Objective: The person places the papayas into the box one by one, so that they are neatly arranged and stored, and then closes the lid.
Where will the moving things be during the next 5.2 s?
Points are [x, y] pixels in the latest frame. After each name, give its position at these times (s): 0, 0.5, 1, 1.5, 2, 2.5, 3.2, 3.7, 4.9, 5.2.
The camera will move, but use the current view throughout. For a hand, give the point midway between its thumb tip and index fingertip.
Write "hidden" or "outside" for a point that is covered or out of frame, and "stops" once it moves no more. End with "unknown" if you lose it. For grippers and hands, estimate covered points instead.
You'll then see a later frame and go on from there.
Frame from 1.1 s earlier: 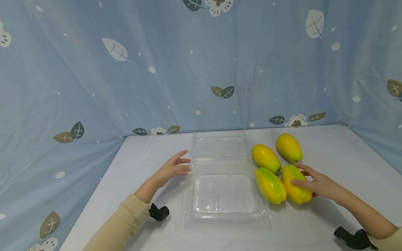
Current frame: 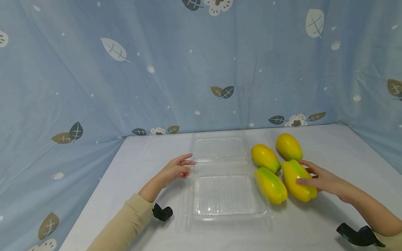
yellow papaya with green stripe: [299, 181] [297, 172] [285, 163] [263, 159] [243, 160] [227, 163] [213, 169] [209, 176] [206, 179] [206, 179]
right hand: [300, 171] [298, 163] [284, 155] [261, 153] [239, 156] [222, 161] [209, 169] [205, 175] [202, 179] [203, 178]

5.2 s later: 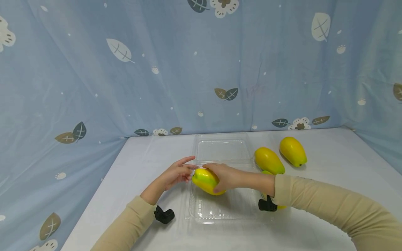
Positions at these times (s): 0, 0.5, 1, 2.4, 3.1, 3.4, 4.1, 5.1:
yellow papaya with green stripe: [274, 191] [274, 191] [274, 191] [276, 190] [278, 194] [279, 194] [281, 191] [275, 175]
right hand: [207, 181] [208, 175] [224, 160] [270, 183] [277, 188] [280, 188] [284, 186] [277, 172]

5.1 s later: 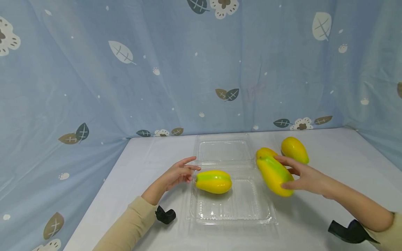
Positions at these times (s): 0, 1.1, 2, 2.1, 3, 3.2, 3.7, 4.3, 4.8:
yellow papaya with green stripe: [276, 176] [253, 171] [242, 175] stops
right hand: [278, 172] [254, 170] [244, 176] [243, 176] [243, 174] [244, 175] [245, 176] [267, 157] [271, 160]

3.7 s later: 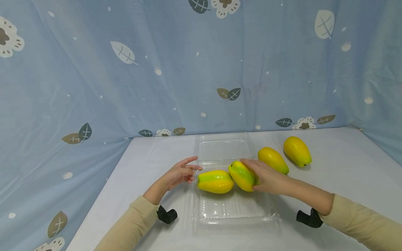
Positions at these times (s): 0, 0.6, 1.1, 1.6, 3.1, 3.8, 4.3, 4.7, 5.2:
right hand: [247, 175] [268, 156] [272, 160] [274, 162] [276, 155] [273, 151] [268, 152] [269, 150] [273, 145]

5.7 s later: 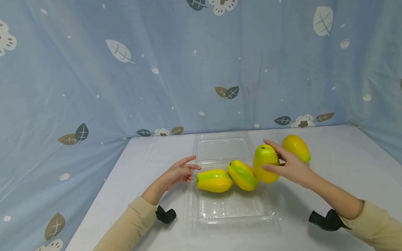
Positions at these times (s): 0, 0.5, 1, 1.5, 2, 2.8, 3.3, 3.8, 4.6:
yellow papaya with green tip: [266, 164] [262, 175] [255, 185] [249, 192] [248, 199] [246, 201] [246, 201] [227, 202] [209, 205]
right hand: [265, 153] [259, 168] [249, 180] [243, 189] [242, 196] [242, 200] [241, 200] [224, 200] [204, 204]

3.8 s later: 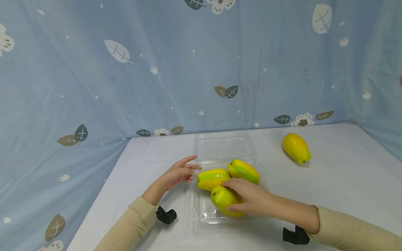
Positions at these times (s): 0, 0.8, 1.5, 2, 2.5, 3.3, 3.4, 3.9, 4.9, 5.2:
yellow papaya with green tip: [227, 202] [209, 205] [212, 205] [212, 204] [211, 203] [208, 206] [208, 206] [210, 209] stops
right hand: [224, 200] [204, 204] [211, 205] [216, 206] [215, 205] [214, 209] [214, 210] [216, 212] [269, 160] [287, 150]

